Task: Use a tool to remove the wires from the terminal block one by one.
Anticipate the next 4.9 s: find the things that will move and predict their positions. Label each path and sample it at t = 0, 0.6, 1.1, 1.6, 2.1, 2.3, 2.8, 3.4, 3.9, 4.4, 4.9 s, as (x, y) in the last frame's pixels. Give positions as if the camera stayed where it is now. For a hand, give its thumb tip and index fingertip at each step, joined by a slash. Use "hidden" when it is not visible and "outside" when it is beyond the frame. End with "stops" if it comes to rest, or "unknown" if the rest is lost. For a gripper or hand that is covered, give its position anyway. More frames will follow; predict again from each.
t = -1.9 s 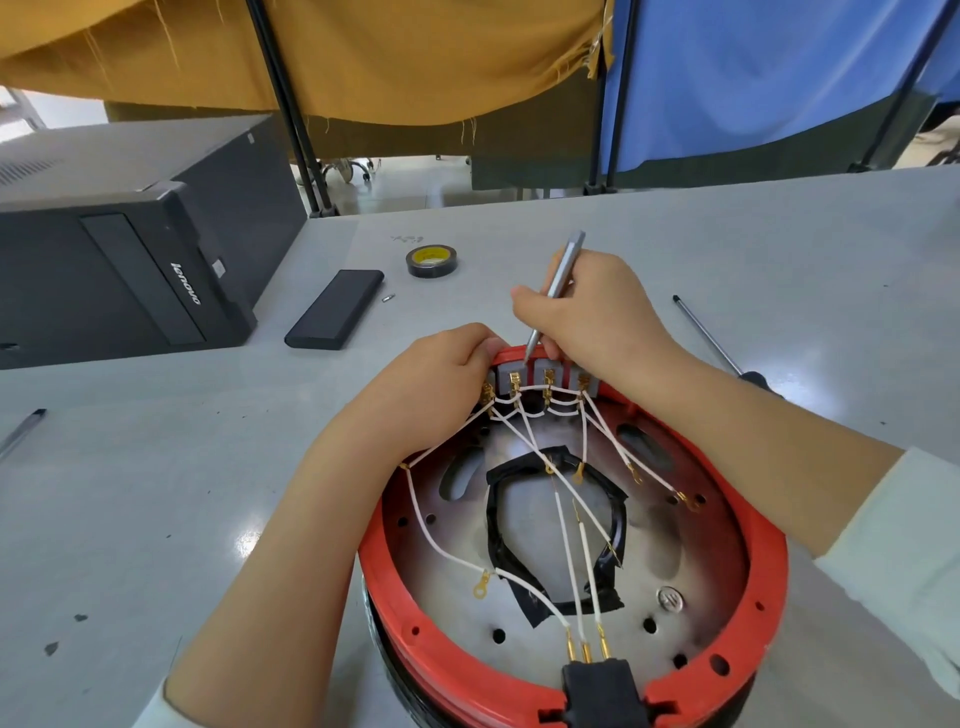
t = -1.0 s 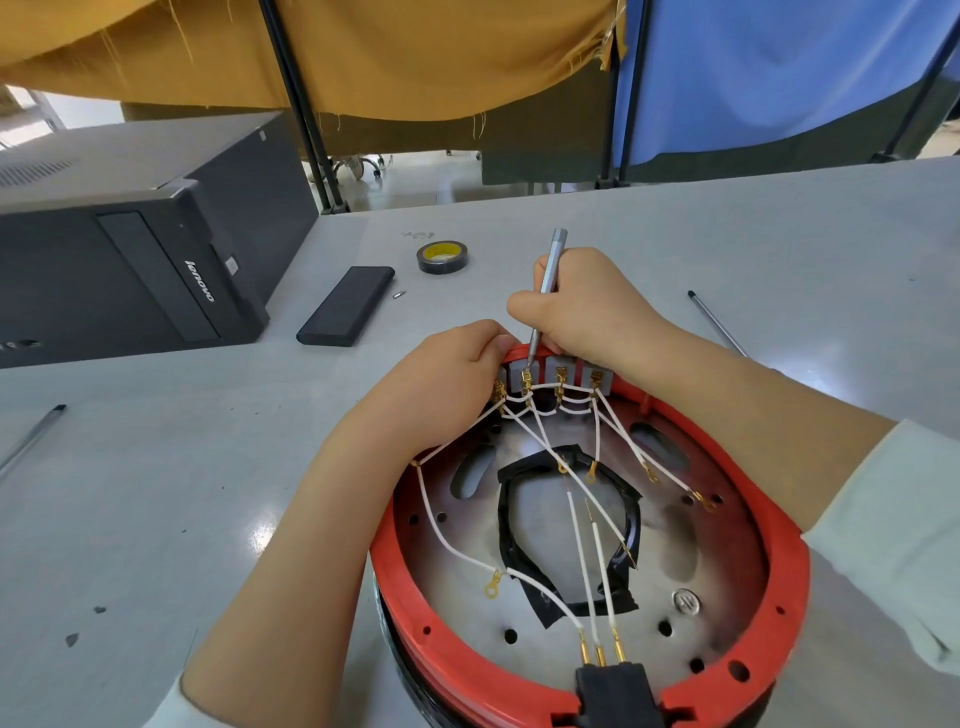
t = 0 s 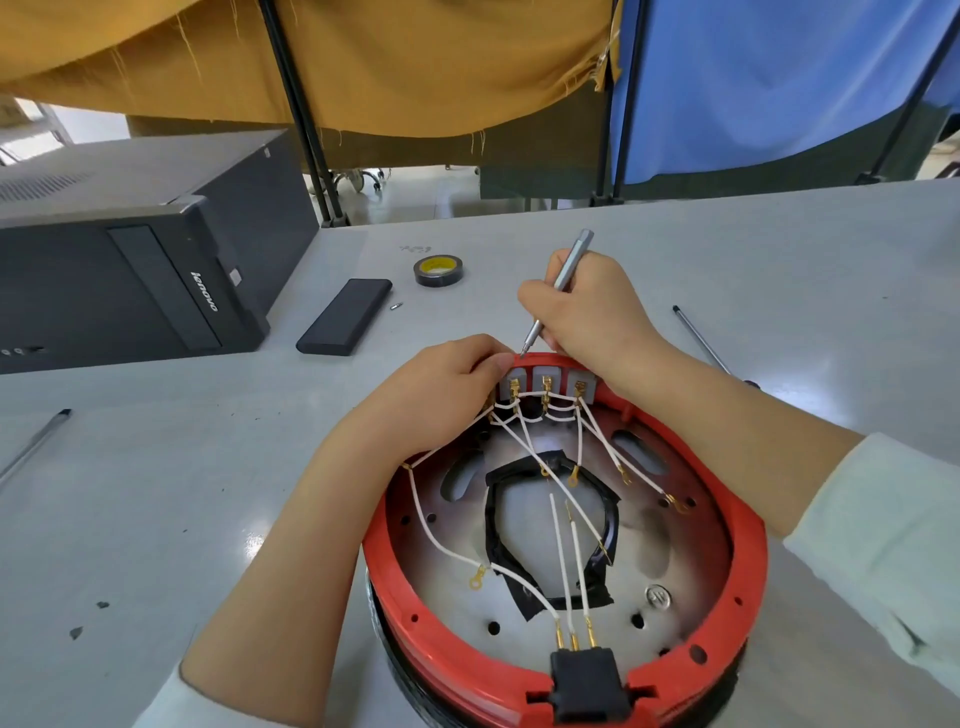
silver precision screwdriver: (558, 288) (530, 297) (522, 312) (503, 305) (524, 308) (520, 305) (505, 306) (537, 307) (523, 307) stops
left hand: (508, 347)/(521, 365) (465, 348)/(463, 377) (491, 335)/(487, 372) (490, 333)/(487, 371) (491, 335)/(481, 384) (491, 336)/(483, 383) (490, 337)/(483, 381) (493, 336)/(481, 387) (491, 335)/(480, 384) (490, 337)/(486, 382) (491, 337)/(479, 387)
right hand: (525, 290)/(547, 305) (490, 274)/(522, 311) (484, 289)/(517, 323) (471, 300)/(500, 318) (487, 288)/(517, 320) (485, 291)/(515, 319) (480, 303)/(512, 318) (507, 301)/(536, 322) (499, 314)/(528, 321) (494, 310)/(525, 320) (503, 305)/(537, 321)

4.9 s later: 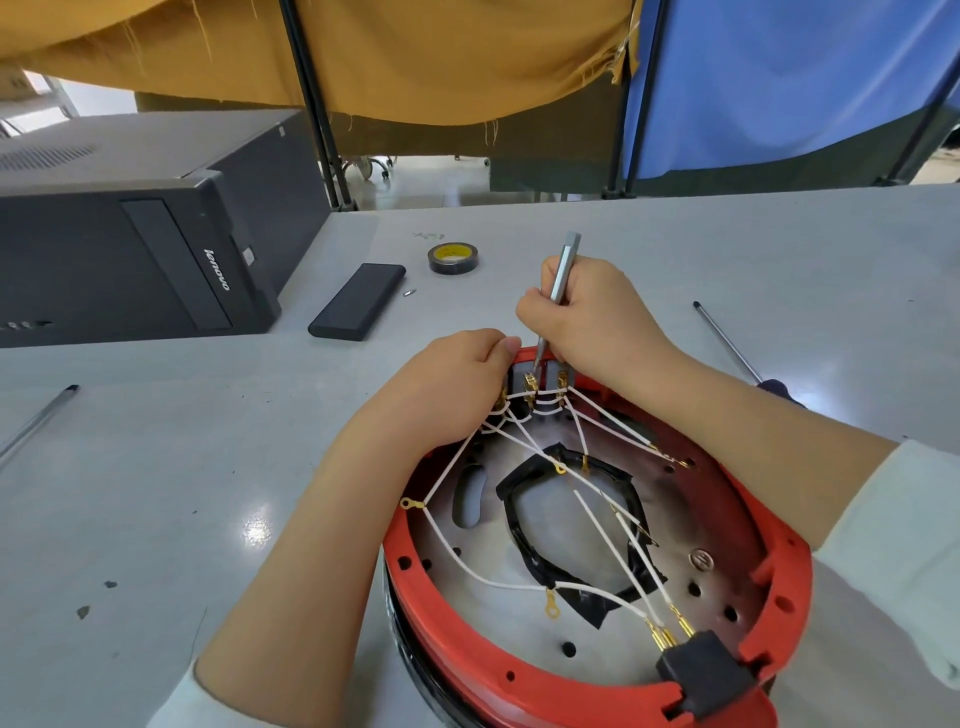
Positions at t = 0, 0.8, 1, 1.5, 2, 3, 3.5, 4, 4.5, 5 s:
silver precision screwdriver: (555, 299) (546, 297) (537, 301) (602, 276) (598, 302) (573, 301) (609, 291) (618, 311) (612, 312) (581, 307)
left hand: (514, 326)/(500, 376) (512, 323)/(503, 372) (511, 325)/(506, 368) (514, 328)/(501, 377) (535, 318)/(514, 365) (536, 324)/(522, 371) (539, 325)/(517, 373) (537, 324)/(512, 371) (538, 325)/(512, 375) (537, 327)/(510, 379)
right hand: (527, 293)/(563, 310) (521, 297)/(555, 309) (511, 304)/(544, 309) (564, 263)/(593, 292) (551, 283)/(594, 323) (544, 298)/(582, 313) (557, 290)/(595, 320) (573, 312)/(611, 330) (574, 318)/(603, 336) (551, 323)/(578, 339)

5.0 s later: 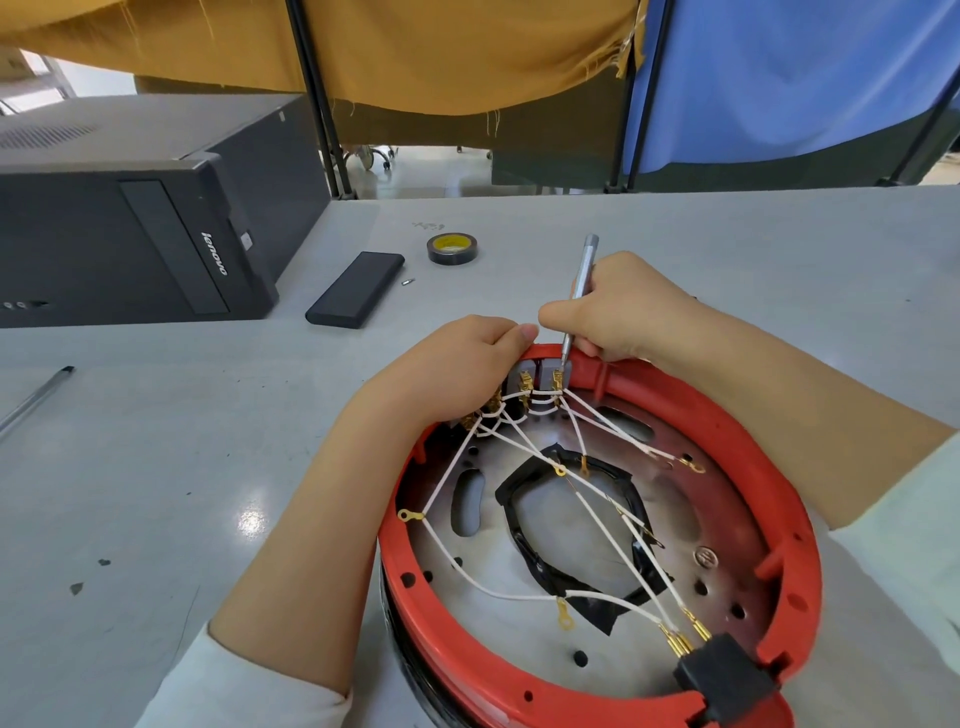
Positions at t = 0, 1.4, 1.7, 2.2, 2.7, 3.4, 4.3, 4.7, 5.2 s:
silver precision screwdriver: (578, 297) (587, 298) (587, 297) (583, 297) (628, 288) (587, 298) (564, 296) stops
left hand: (533, 316)/(505, 367) (533, 319)/(505, 366) (532, 315)/(503, 366) (532, 317)/(500, 366) (531, 324)/(520, 364) (518, 325)/(505, 370) (518, 328)/(522, 367) stops
right hand: (547, 313)/(574, 329) (555, 305)/(590, 318) (552, 305)/(589, 317) (552, 302)/(593, 312) (584, 272)/(607, 306) (551, 301)/(585, 313) (534, 302)/(571, 316) (533, 293)/(564, 308) (536, 300)/(565, 311)

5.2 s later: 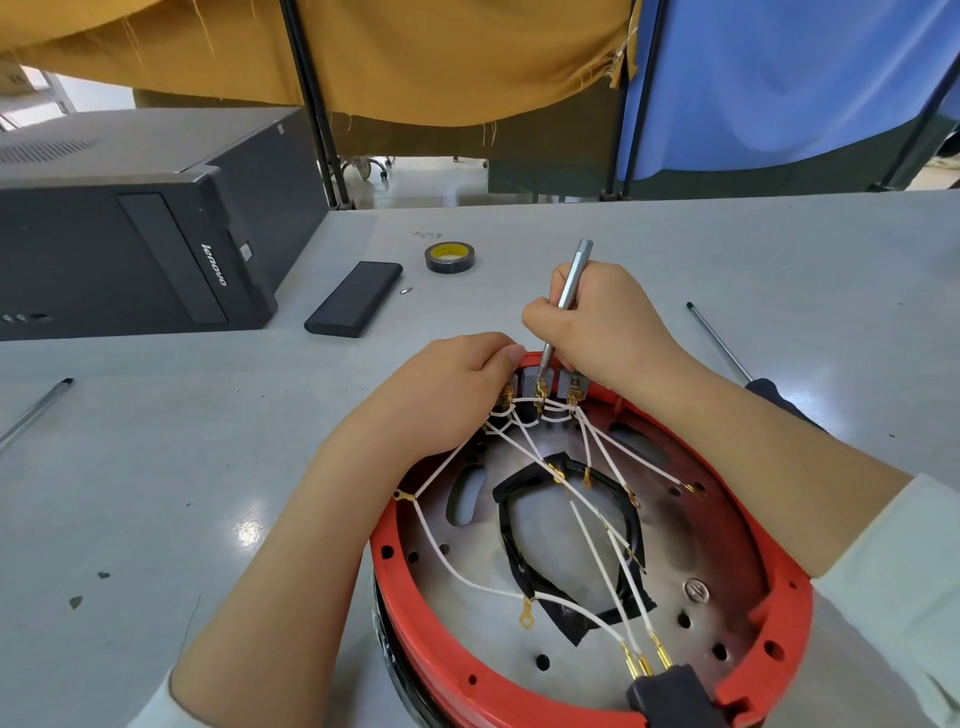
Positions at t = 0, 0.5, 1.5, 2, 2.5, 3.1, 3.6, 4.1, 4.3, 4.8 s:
silver precision screwdriver: (564, 305) (543, 318) (573, 302) (583, 285) (562, 306) (549, 306) (554, 306) (550, 307) stops
left hand: (516, 335)/(521, 371) (514, 336)/(520, 368) (495, 328)/(507, 351) (502, 341)/(519, 367) (497, 338)/(519, 360) (498, 339)/(518, 362) (501, 340)/(516, 365) stops
right hand: (534, 307)/(563, 318) (518, 324)/(551, 335) (541, 303)/(575, 315) (538, 258)/(566, 297) (530, 302)/(561, 314) (519, 311)/(550, 316) (528, 309)/(558, 315) (523, 306)/(553, 315) (518, 300)/(549, 312) (511, 308)/(545, 318)

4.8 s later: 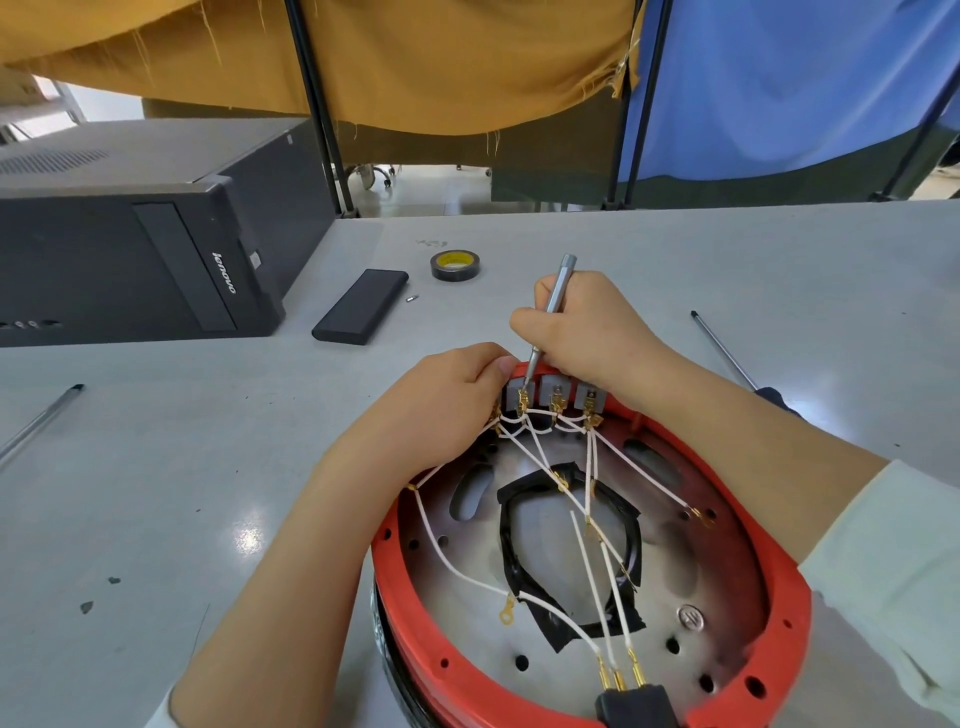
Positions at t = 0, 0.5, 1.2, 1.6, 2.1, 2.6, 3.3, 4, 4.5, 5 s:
silver precision screwdriver: (549, 315) (585, 313) (612, 313) (608, 322) (605, 320) (614, 315) (607, 315) (598, 319) (592, 320) (605, 323)
red round cooker base with wiring: (590, 561) (577, 554) (638, 575) (642, 584) stops
left hand: (508, 345)/(521, 377) (508, 337)/(526, 361) (564, 340)/(550, 390) (561, 336)/(546, 397) (562, 340)/(536, 387) (566, 340)/(534, 388) (563, 339)/(534, 387) (561, 338)/(549, 383) (561, 339)/(543, 383) (562, 340)/(537, 385)
right hand: (518, 317)/(552, 326) (554, 308)/(587, 325) (576, 302)/(612, 323) (576, 315)/(615, 332) (571, 320)/(608, 330) (581, 314)/(619, 326) (577, 312)/(611, 327) (566, 318)/(605, 331) (559, 318)/(599, 332) (571, 318)/(613, 334)

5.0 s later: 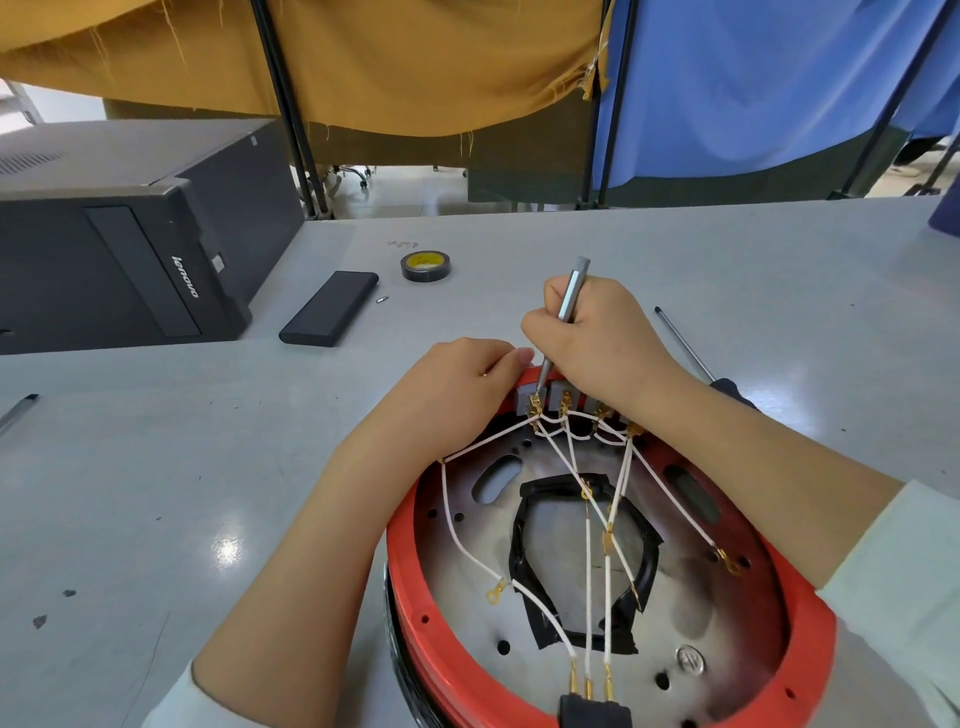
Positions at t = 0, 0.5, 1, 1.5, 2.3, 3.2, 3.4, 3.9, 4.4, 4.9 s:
silver precision screwdriver: (562, 320) (558, 320) (543, 333) (564, 310) (633, 344) (593, 323) (587, 327) (569, 315) (574, 316) (596, 290)
red round cooker base with wiring: (607, 572) (607, 573) (609, 574) (609, 572) (601, 563) (586, 525) (587, 526) (595, 526) (603, 530) (606, 540)
left hand: (523, 337)/(501, 383) (522, 339)/(501, 384) (517, 345)/(497, 386) (526, 341)/(494, 387) (550, 361)/(544, 379) (542, 345)/(551, 355) (536, 340)/(546, 352) (536, 341)/(543, 356) (528, 331)/(532, 359) (532, 341)/(536, 363)
right hand: (531, 315)/(569, 330) (525, 321)/(564, 329) (518, 328)/(554, 340) (530, 297)/(564, 322) (574, 351)/(566, 353) (554, 294)/(593, 324) (550, 295)/(585, 326) (541, 302)/(571, 322) (548, 284)/(582, 319) (545, 243)/(551, 281)

